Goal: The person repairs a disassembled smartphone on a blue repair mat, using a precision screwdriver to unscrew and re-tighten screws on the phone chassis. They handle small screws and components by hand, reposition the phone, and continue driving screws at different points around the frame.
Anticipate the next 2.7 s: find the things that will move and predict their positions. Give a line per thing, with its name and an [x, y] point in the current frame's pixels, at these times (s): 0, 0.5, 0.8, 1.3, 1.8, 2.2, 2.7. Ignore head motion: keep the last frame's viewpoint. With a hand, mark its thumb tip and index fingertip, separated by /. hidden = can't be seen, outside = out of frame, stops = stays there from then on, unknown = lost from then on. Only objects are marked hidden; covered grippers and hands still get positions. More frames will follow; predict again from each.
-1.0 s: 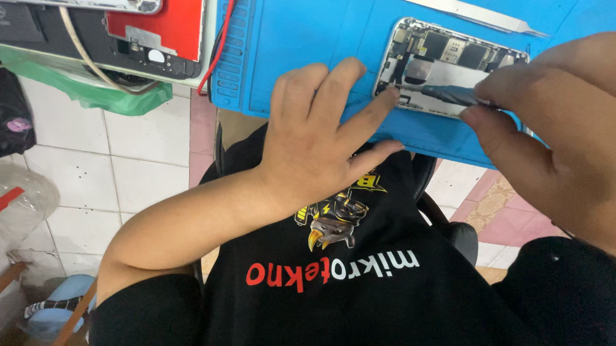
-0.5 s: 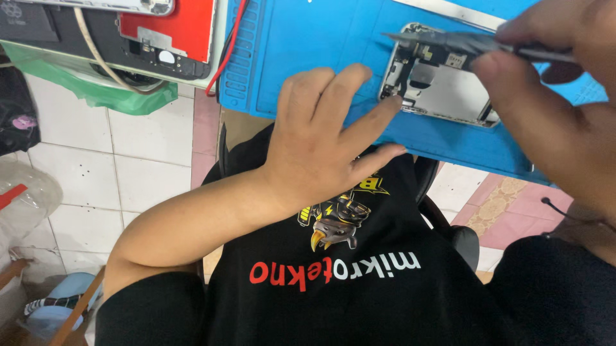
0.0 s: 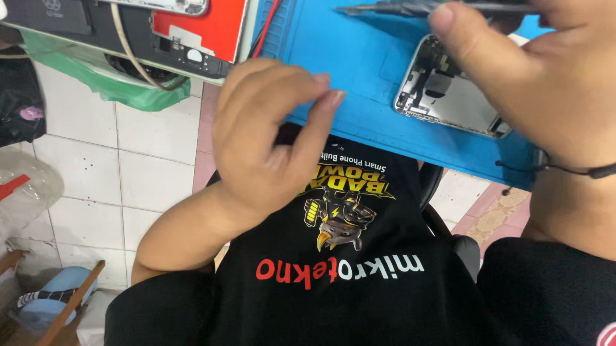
gray precision screwdriver: [433, 8] [498, 82] [487, 90] [505, 97] [488, 110] [474, 110] [448, 112]
left hand: [334, 100]/[321, 85] [360, 124]/[310, 47] [364, 125]/[325, 54] [320, 73]/[355, 23] [385, 155]/[393, 112] [391, 164]/[401, 111] [394, 157]/[403, 105]
right hand: [461, 52]/[475, 42] [534, 82]/[536, 75] [506, 87]/[520, 74] [507, 124]/[529, 89] [498, 132]/[514, 103] [490, 133]/[503, 107] [455, 155]/[460, 105]

